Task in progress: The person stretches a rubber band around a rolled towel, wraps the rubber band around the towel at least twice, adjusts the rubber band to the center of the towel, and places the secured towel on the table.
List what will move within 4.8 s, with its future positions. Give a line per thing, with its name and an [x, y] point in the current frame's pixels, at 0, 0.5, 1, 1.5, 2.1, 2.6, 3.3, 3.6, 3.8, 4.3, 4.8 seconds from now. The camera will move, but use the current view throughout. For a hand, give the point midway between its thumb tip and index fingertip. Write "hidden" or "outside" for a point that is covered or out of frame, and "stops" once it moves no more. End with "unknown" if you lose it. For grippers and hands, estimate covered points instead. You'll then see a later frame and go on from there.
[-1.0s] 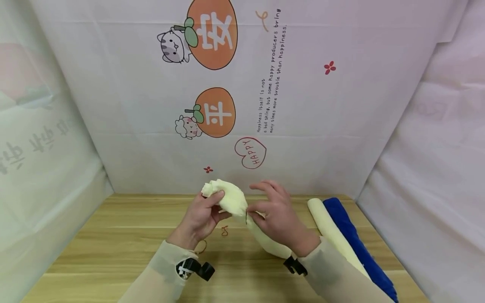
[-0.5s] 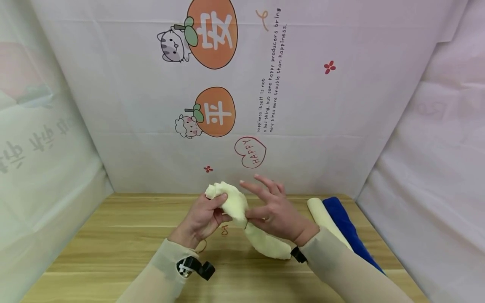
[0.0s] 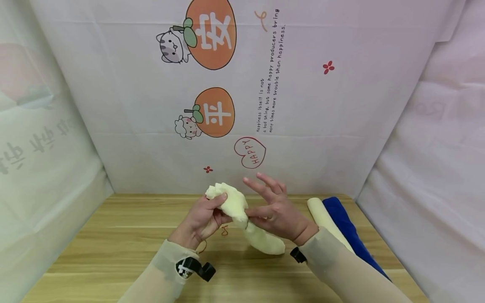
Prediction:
pale yellow rolled towel: [245, 222] [243, 225] [251, 212] [249, 212] [244, 216] [241, 217] [246, 215] [247, 221] [252, 224] [247, 219] [240, 216]
thin brown rubber band: [247, 224] [246, 229] [256, 215] [250, 207] [244, 213] [242, 213] [247, 210] [247, 219] [252, 221] [247, 219] [241, 220]
left hand: [232, 191] [230, 191] [215, 189] [238, 192] [243, 188] [239, 184] [227, 179] [223, 180] [219, 180] [221, 184] [217, 186]
right hand: [252, 218] [257, 228] [268, 216] [260, 209] [256, 217] [254, 216] [254, 221] [256, 226] [259, 225] [257, 218] [248, 223]

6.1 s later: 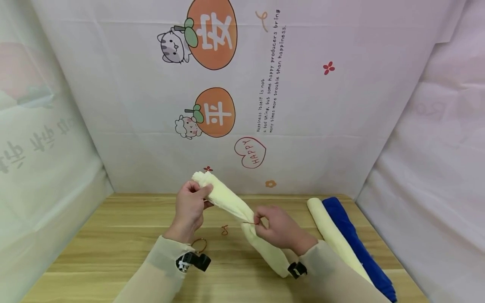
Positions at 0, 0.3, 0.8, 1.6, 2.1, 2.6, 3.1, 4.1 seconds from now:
pale yellow rolled towel: [247, 220] [246, 220] [246, 222] [251, 232] [248, 227] [245, 220] [233, 210] [230, 199]
thin brown rubber band: [249, 222] [248, 222] [245, 216] [248, 222] [246, 220] [243, 209] [230, 208] [227, 200]
left hand: [211, 189] [214, 186] [242, 205] [245, 215] [239, 210] [231, 202] [208, 186] [186, 191]
right hand: [261, 226] [258, 223] [257, 221] [253, 226] [258, 222] [253, 225] [262, 236] [292, 200]

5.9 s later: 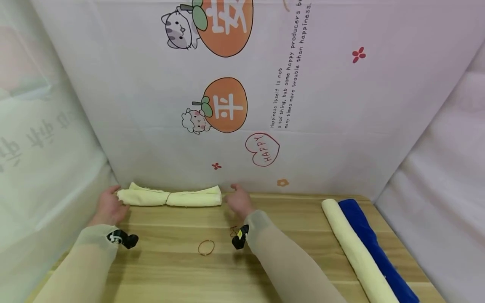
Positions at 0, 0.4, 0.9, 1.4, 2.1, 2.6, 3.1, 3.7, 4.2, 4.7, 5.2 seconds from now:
pale yellow rolled towel: [356, 250] [356, 250] [356, 250] [354, 250] [352, 250] [331, 250] [313, 228] [317, 246] [301, 222] [316, 249] [320, 250]
left hand: [126, 186] [133, 186] [191, 184] [224, 201] [222, 230] [230, 239] [230, 242] unknown
right hand: [234, 191] [249, 191] [287, 197] [332, 199] [342, 219] [326, 231] [323, 232] [318, 236] [316, 223] [312, 227] [310, 220]

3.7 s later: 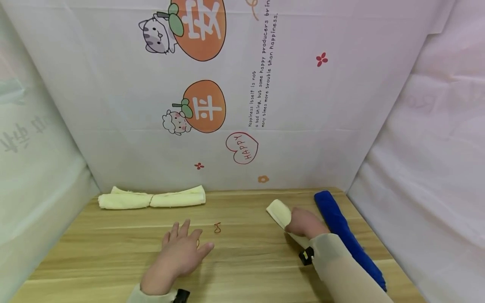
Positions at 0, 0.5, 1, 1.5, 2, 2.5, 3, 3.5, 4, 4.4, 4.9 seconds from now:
pale yellow rolled towel: [295, 236] [281, 215] [294, 238] [295, 238] [295, 241] [284, 238] [266, 218] [262, 218] [250, 224] [248, 225] [247, 226]
thin brown rubber band: [197, 243] [197, 243] [195, 243] [193, 243] [195, 243] [214, 223] [223, 219] [230, 213] [238, 214] [240, 217] [242, 222]
right hand: [296, 226] [294, 215] [289, 218] [286, 211] [284, 212] [277, 217] [269, 221] [265, 221] [255, 226] [253, 226] [251, 225]

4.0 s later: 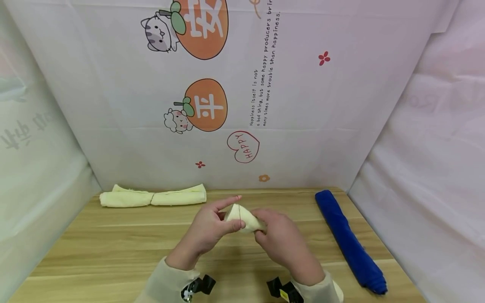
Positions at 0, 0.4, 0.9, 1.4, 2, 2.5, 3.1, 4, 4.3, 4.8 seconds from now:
pale yellow rolled towel: [252, 223] [249, 224] [248, 225] [251, 226] [267, 233] [280, 241] [268, 241] [269, 241] [261, 217] [256, 221]
thin brown rubber band: [239, 213] [242, 216] [244, 220] [244, 220] [252, 217] [250, 213] [236, 205] [243, 209] stops
left hand: [249, 210] [250, 217] [248, 219] [245, 209] [246, 214] [229, 223] [232, 192] [236, 192] [240, 191] [251, 197]
right hand: [256, 225] [254, 225] [253, 224] [251, 226] [263, 214] [274, 205] [263, 211] [261, 215] [258, 218] [257, 225]

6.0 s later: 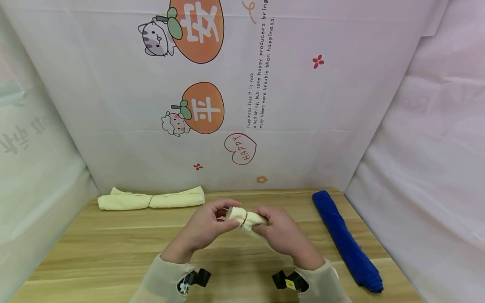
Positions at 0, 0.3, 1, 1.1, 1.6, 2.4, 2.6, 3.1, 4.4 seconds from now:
pale yellow rolled towel: [253, 223] [253, 231] [257, 249] [259, 252] [241, 240] [254, 249] [253, 245] stops
thin brown rubber band: [244, 219] [242, 220] [238, 231] [238, 232] [240, 234] [237, 234] [240, 232] [239, 231] [236, 223]
left hand: [247, 214] [245, 214] [240, 219] [240, 220] [239, 219] [227, 216] [223, 215] [216, 211] [215, 201]
right hand: [254, 224] [254, 218] [244, 227] [245, 228] [252, 236] [253, 235] [255, 235] [257, 235] [254, 222]

